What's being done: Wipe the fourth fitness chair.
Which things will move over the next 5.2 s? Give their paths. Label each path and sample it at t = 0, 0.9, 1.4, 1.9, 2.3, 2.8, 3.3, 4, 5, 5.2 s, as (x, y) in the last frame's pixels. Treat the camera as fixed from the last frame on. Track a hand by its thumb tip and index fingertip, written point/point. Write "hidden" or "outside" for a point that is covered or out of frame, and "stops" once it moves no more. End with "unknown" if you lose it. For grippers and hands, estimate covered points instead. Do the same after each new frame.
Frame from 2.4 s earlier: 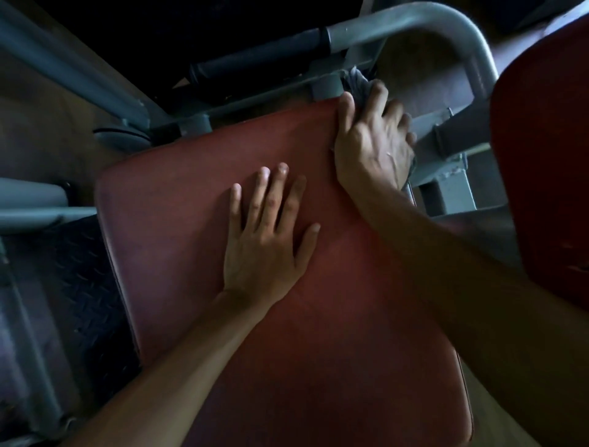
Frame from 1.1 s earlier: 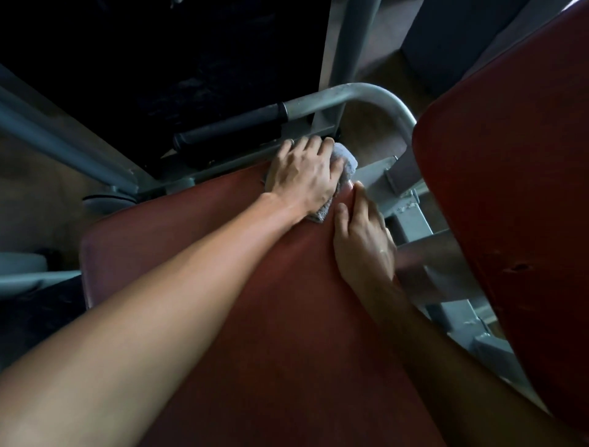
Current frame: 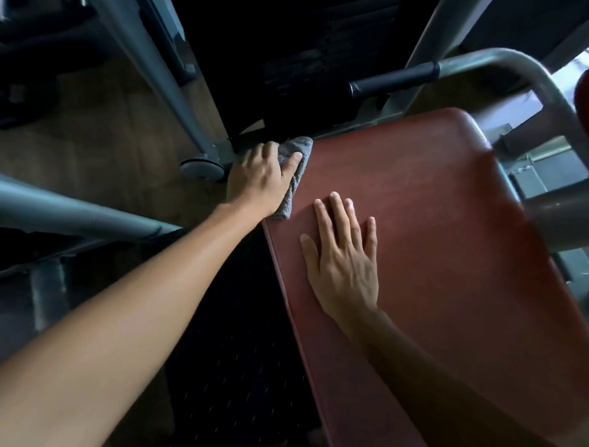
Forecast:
gray cleaning cloth: (286, 172) (273, 168) (281, 241) (294, 272) (296, 291) (307, 340) (338, 414) (334, 403) (333, 415) (345, 438)
left hand: (298, 154)/(275, 152) (267, 164)/(260, 157) (275, 233)/(286, 248) (285, 274)/(286, 251) (290, 297)/(291, 265) (302, 348)/(288, 304) (323, 421)/(298, 364) (320, 416)/(300, 355) (319, 424)/(305, 371) (328, 431)/(306, 391)
right hand: (308, 235)/(323, 203) (309, 267)/(313, 235) (343, 360)/(337, 318) (344, 362)/(340, 321) (349, 356)/(339, 318) (353, 349)/(339, 316) (348, 352)/(339, 314) (344, 365)/(341, 319) (345, 365)/(344, 324) (345, 363)/(343, 325)

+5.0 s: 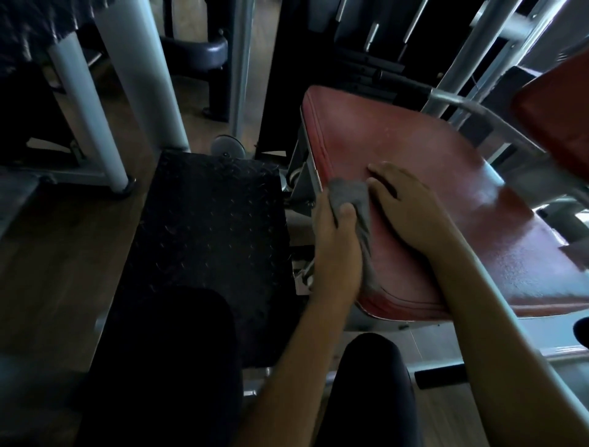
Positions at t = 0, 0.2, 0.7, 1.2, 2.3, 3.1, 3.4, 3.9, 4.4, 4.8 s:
gray cleaning cloth: (352, 226) (361, 250) (330, 183) (340, 206) (353, 204) (393, 205) (412, 248) (384, 303) (373, 301) (401, 302)
left hand: (347, 197)/(333, 181) (351, 216)/(331, 191) (334, 164)/(331, 166) (340, 182)/(342, 180) (399, 195)/(369, 164) (379, 147)/(390, 148) (390, 149)/(390, 148) (459, 258)/(474, 251) stops
right hand: (372, 177)/(371, 160) (372, 178)/(370, 161) (369, 178)/(370, 161) (369, 177)/(369, 160) (419, 157)/(401, 155) (373, 172)/(401, 164) (405, 217)/(425, 202) (382, 294)/(459, 329) (403, 297)/(456, 316) (438, 304)/(468, 313)

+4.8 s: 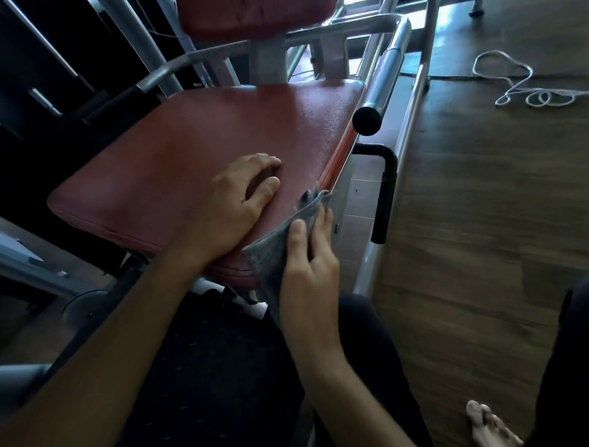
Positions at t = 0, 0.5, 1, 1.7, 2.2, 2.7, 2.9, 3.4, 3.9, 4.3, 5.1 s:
gray cleaning cloth: (283, 251) (275, 275) (313, 206) (275, 283) (282, 272) (309, 222) (284, 271) (292, 244) (307, 222) (314, 209) (282, 260)
right hand: (295, 225)/(319, 198) (286, 241)/(308, 203) (321, 170)/(328, 159) (293, 259)/(310, 224) (300, 230)/(309, 199) (315, 173)/(317, 166) (297, 228)/(304, 194) (303, 209)/(322, 180) (312, 197)/(319, 176) (313, 173)/(320, 162) (288, 231)/(313, 193)

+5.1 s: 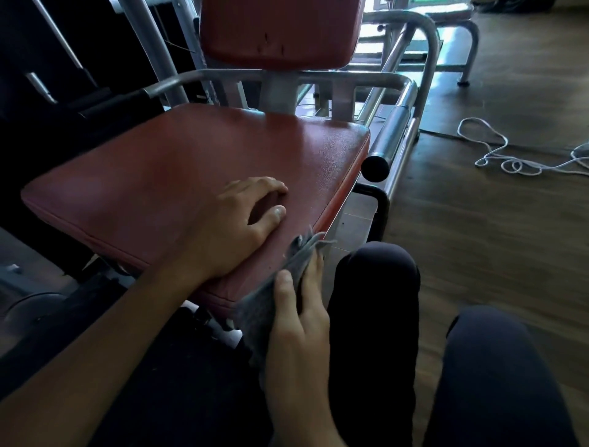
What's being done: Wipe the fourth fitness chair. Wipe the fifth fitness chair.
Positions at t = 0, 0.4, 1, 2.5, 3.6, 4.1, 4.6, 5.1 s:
gray cleaning cloth: (275, 295) (262, 311) (308, 227) (223, 150) outside hidden hidden hidden
left hand: (281, 208)/(289, 185) (282, 207)/(288, 186) (244, 180)/(254, 175) (170, 185)/(157, 180) unknown
right hand: (287, 266)/(315, 229) (275, 279)/(310, 240) (265, 212)/(276, 177) (197, 167)/(193, 156) outside unknown

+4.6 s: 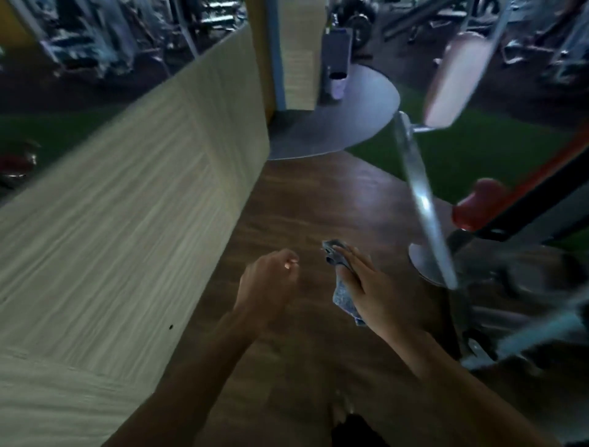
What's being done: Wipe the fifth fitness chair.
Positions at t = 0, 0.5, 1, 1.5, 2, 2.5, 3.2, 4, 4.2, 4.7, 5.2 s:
gray cleaning cloth: (345, 281) (260, 148) (267, 84) (347, 62) (426, 59) (483, 83) (500, 162) (487, 190) (488, 185) (488, 191) (489, 198)
left hand: (296, 263)/(298, 259) (232, 143)/(234, 146) (253, 77)/(255, 81) (336, 50)/(337, 54) (421, 48)/(423, 51) (502, 74)/(504, 80) (525, 167)/(517, 174) (508, 204)/(513, 215) stops
right hand: (341, 265)/(333, 243) (257, 138)/(254, 130) (265, 75)/(267, 70) (348, 55)/(353, 53) (430, 52)/(438, 53) (491, 79)/(501, 84) (505, 162)/(502, 172) (493, 191)/(486, 197) (494, 186)/(487, 193) (493, 193)/(487, 199) (493, 198)/(489, 204)

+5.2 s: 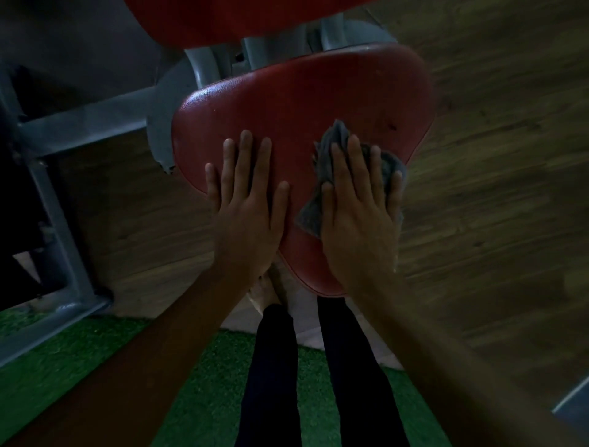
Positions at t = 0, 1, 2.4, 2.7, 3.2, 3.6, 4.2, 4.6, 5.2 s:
gray cleaning cloth: (347, 180) (381, 131) (374, 171) (392, 76) (310, 130) (315, 137) (244, 161) (258, 167) (272, 178)
left hand: (279, 179)/(258, 140) (297, 135)/(277, 99) (302, 133)/(279, 97) (232, 122)/(206, 92) (227, 109)/(206, 83) (342, 119)/(306, 88) (260, 145)/(215, 128) (275, 149)/(229, 132) (297, 166)/(261, 134)
right hand: (332, 187)/(344, 148) (368, 135)/(390, 97) (360, 179)/(371, 137) (373, 71)/(391, 35) (281, 138)/(270, 99) (355, 86)/(345, 63) (333, 97)/(338, 59) (329, 102)/(337, 58) (323, 112)/(315, 70)

